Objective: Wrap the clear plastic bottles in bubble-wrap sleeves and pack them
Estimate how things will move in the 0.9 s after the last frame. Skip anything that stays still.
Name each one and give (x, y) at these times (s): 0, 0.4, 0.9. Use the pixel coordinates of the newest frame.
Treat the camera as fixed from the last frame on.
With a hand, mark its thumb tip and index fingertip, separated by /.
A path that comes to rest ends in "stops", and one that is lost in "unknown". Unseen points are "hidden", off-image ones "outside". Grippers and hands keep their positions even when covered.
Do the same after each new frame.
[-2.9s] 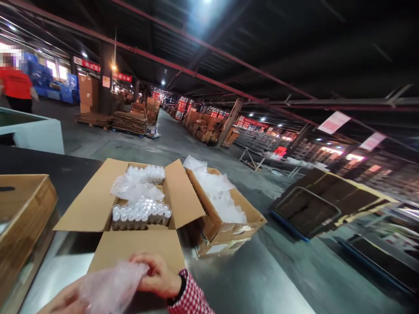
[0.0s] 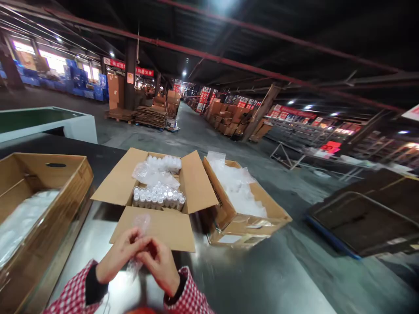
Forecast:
bubble-wrap sleeve: (137, 244) (127, 240) (135, 235)
left hand: (148, 238)/(140, 245) (121, 223)/(118, 212) (131, 220)/(126, 228)
right hand: (139, 253)/(142, 246) (145, 230)/(144, 234) unknown

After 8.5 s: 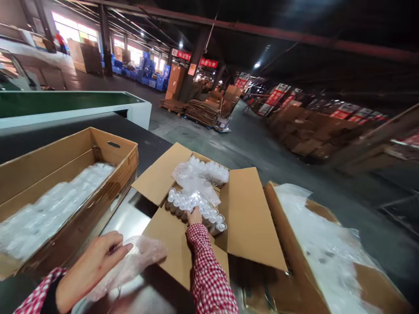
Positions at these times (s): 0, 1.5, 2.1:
bubble-wrap sleeve: (130, 263) outside outside
clear plastic bottle with white cap: (191, 210) outside outside
left hand: (133, 244)/(114, 256) (151, 306)/outside (149, 299)/(156, 286)
right hand: (191, 205)/(193, 209) outside outside/(171, 301)

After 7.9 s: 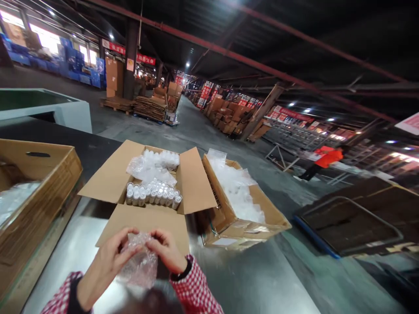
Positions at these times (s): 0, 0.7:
bubble-wrap sleeve: (138, 261) (106, 227)
left hand: (141, 244)/(138, 240) (103, 205)/(102, 206)
right hand: (144, 243)/(142, 243) (176, 198)/(176, 197)

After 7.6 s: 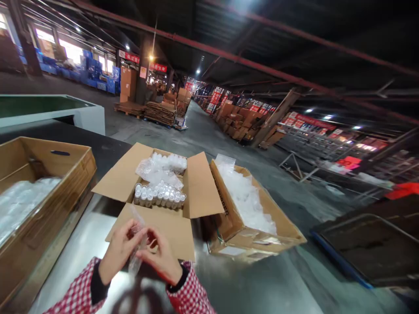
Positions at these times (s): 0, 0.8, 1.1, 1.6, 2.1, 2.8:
bubble-wrap sleeve: (138, 240) (138, 224) (138, 232) (147, 232) (141, 257) (155, 231)
clear plastic bottle with white cap: hidden (178, 199) (182, 199) (160, 222) (146, 245) (150, 235)
left hand: (144, 229)/(139, 235) (123, 223)/(133, 209) (134, 220)/(135, 222) (148, 211)/(146, 219) (150, 223)/(147, 233) (151, 219)/(151, 221)
right hand: (144, 244)/(147, 229) (174, 198)/(176, 195) (177, 196)/(180, 194) (161, 230)/(165, 219) (147, 253)/(132, 249) (147, 253)/(150, 230)

